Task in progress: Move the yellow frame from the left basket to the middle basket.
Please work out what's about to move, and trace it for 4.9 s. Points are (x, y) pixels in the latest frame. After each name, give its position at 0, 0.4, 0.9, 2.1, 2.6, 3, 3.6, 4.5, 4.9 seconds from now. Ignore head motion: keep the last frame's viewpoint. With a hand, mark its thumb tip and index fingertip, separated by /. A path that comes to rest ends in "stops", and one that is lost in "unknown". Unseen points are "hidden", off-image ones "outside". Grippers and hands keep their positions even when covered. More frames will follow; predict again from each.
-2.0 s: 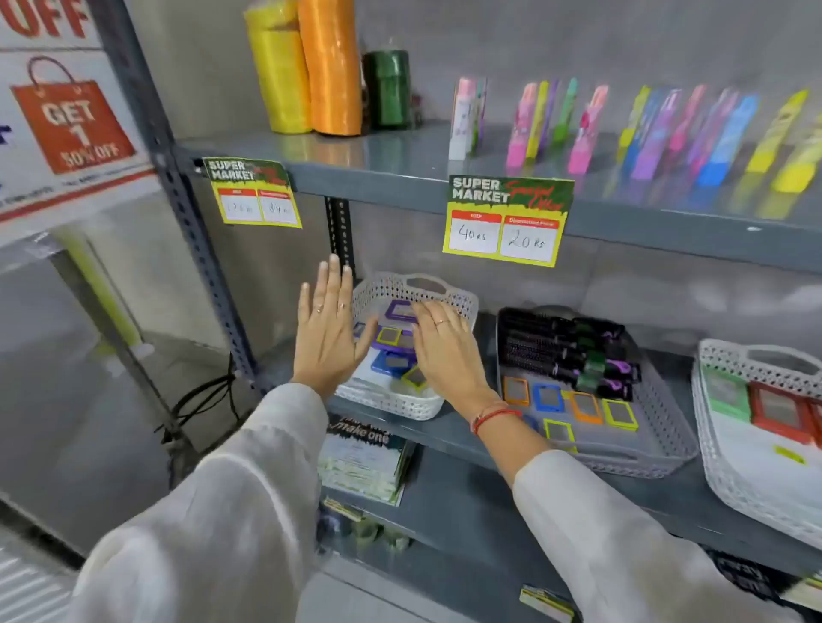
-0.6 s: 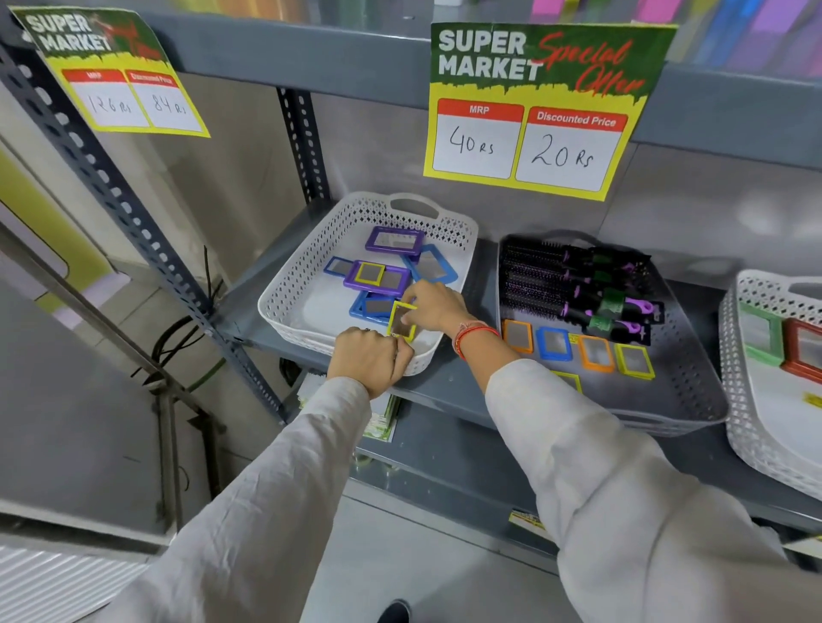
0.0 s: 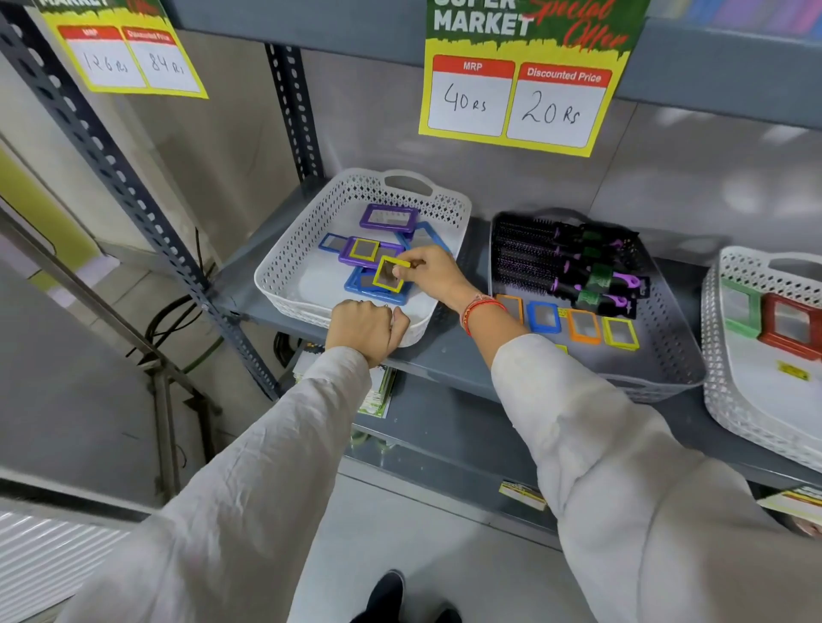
small yellow frame: (390, 274) (432, 267) (555, 311) (593, 369) stops
small yellow frame: (365, 249) (365, 249) (365, 249) (365, 249) (365, 249) (365, 249) (361, 251) (516, 250) (597, 342)
left hand: (397, 309)/(372, 334) (399, 314)/(379, 325) (398, 311)/(379, 320) (399, 311)/(382, 314) (397, 306)/(368, 336) (381, 306)/(357, 336) (380, 304)/(360, 329) (379, 307)/(359, 341) (379, 312)/(355, 340)
right hand: (396, 273)/(396, 267) (438, 259)/(437, 250) (558, 301)/(561, 292) (607, 360)/(611, 355) (523, 265)/(522, 265) (419, 249)/(426, 249) (349, 247)/(380, 236) (520, 241)/(527, 240) (604, 347)/(612, 345)

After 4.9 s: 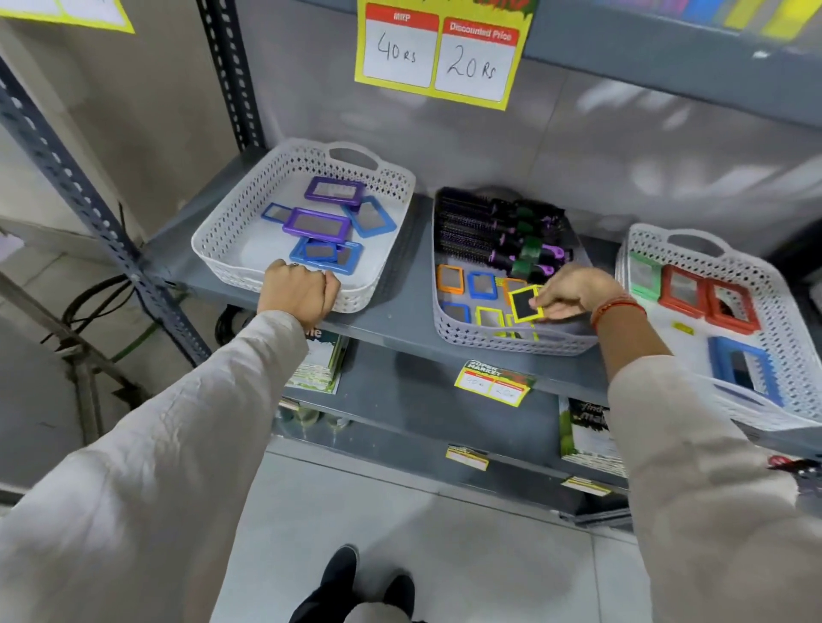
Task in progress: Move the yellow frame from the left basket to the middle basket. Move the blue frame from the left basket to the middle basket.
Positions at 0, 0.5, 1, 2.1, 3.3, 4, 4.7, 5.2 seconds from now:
small yellow frame: (525, 303) (523, 324) stops
small blue frame: (321, 251) (321, 251) (321, 251) (321, 250) (556, 302) (552, 324) hidden hidden
right hand: (532, 308)/(538, 305) (531, 327)/(541, 333) (492, 263)/(504, 261) (317, 259)/(320, 251) (553, 298)/(578, 285) (563, 324)/(577, 307) (470, 209)/(479, 194) (302, 206)/(312, 203)

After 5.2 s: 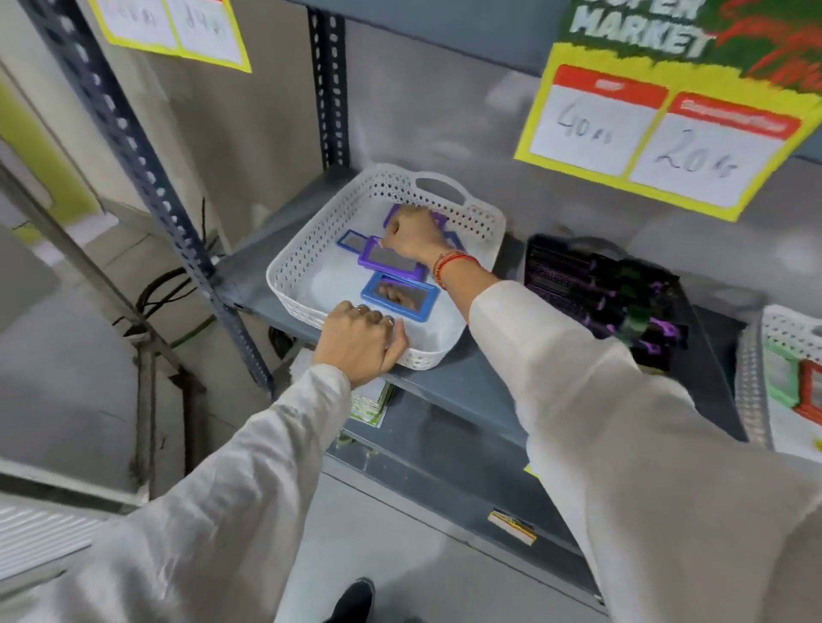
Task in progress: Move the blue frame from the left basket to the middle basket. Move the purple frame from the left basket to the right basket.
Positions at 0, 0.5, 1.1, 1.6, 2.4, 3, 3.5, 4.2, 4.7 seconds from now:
small blue frame: (353, 241) (352, 239) (377, 209) (531, 265) (680, 419) (654, 420) hidden hidden hidden
left hand: (397, 320)/(369, 348) (392, 319)/(369, 343) (392, 324)/(368, 352) (391, 328)/(363, 362) (387, 329)/(357, 356) (389, 329)/(358, 355) (425, 331)/(393, 358) (464, 337)/(423, 347) (462, 335)/(422, 350)
right hand: (382, 241)/(391, 238) (353, 251)/(363, 239) (376, 206)/(388, 203) (533, 253)/(548, 253) (678, 409)/(692, 414) (680, 421)/(688, 396) (627, 312)/(630, 292) (433, 267)/(439, 265) (396, 271)/(421, 247)

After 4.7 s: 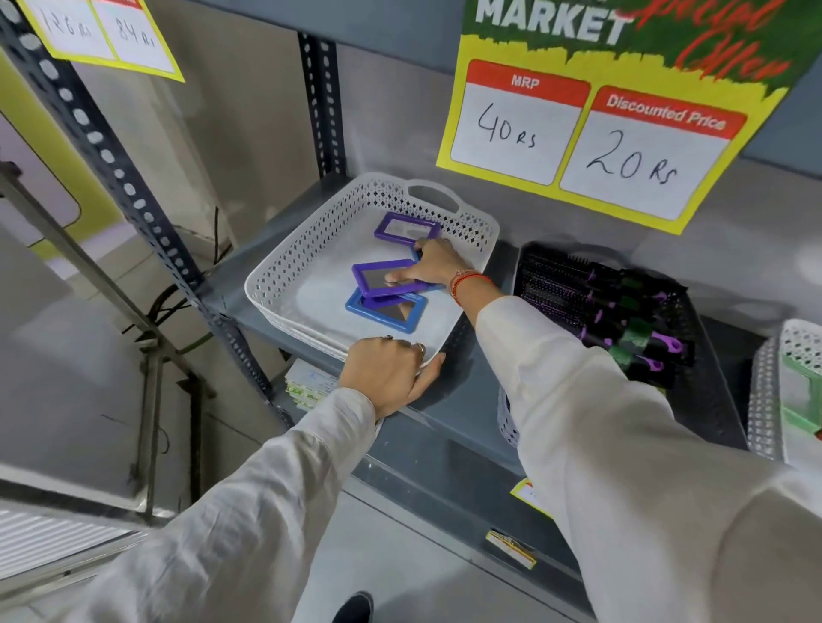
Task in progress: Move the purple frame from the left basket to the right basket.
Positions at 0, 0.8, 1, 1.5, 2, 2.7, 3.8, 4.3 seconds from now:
purple frame: (390, 277) (405, 274) (448, 249) (809, 336) outside outside outside outside
left hand: (442, 350)/(401, 364) (442, 353)/(398, 370) (448, 337)/(427, 328) (730, 373)/(692, 351) outside/(814, 399) (772, 463)/(787, 405) (756, 367)/(732, 324) (475, 302)/(448, 282)
right hand: (383, 281)/(413, 256) (405, 262)/(410, 251) (451, 240)/(462, 236) (803, 319)/outside outside outside outside (523, 250)/(530, 255)

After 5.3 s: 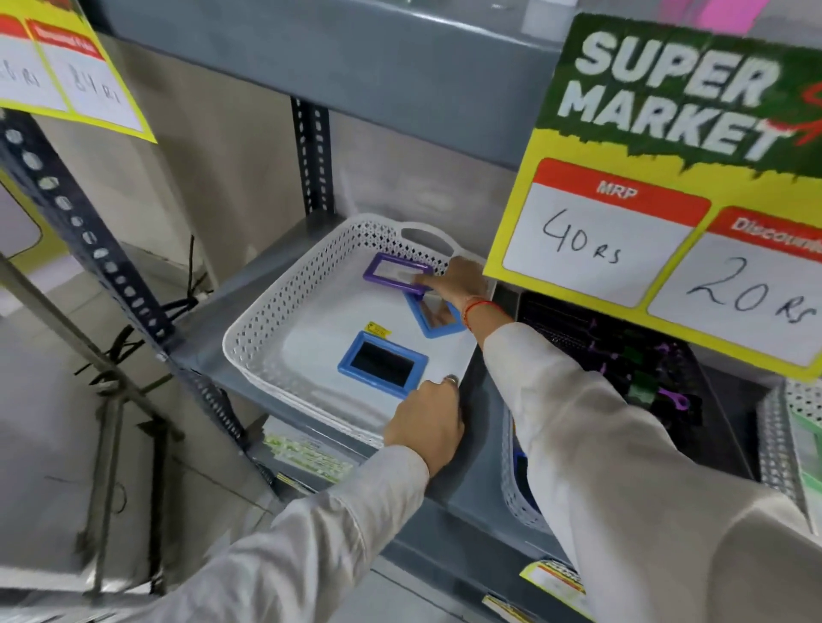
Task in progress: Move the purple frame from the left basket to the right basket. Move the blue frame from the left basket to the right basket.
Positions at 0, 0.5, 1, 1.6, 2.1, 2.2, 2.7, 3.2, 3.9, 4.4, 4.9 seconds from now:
purple frame: (405, 277) (409, 280) (513, 272) outside outside outside outside outside outside outside outside
left hand: (450, 397)/(447, 396) (451, 395)/(447, 391) (454, 396)/(444, 396) outside/(797, 423) outside/(819, 487) outside/(818, 481) (801, 542)/(809, 476) (793, 542)/(809, 477) (815, 543)/(811, 474) (720, 379)/(695, 339) (394, 325)/(370, 293)

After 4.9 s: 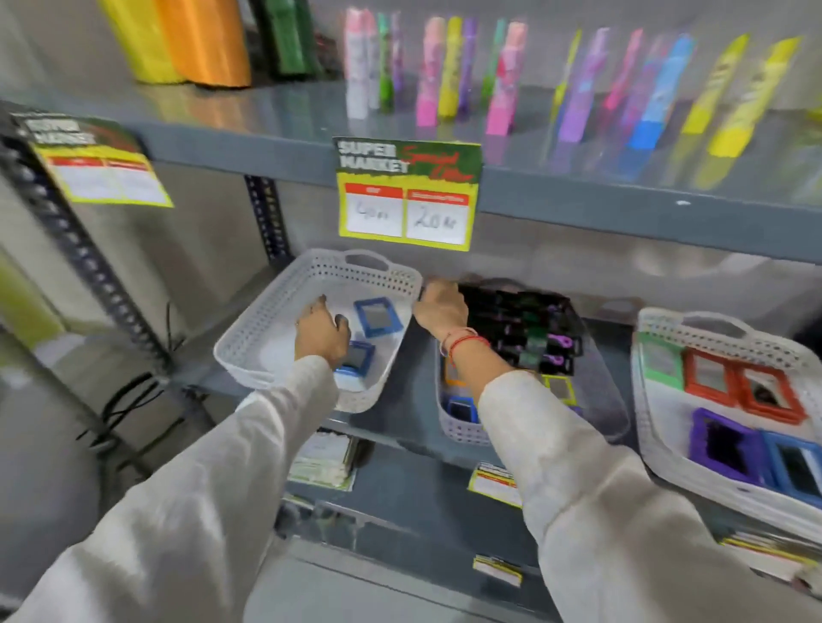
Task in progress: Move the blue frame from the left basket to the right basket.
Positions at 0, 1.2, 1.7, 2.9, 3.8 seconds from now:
large blue frame: (355, 358) (341, 351) (341, 334) (734, 393) (680, 421)
left hand: (339, 315)/(320, 298) (351, 355)/(328, 377) (352, 362)/(330, 383) (637, 363)/(617, 372) (649, 400)/(639, 391)
right hand: (419, 302)/(428, 295) (348, 363)/(365, 347) (354, 335)/(363, 343) (731, 395)/(775, 406) (695, 433)/(704, 425)

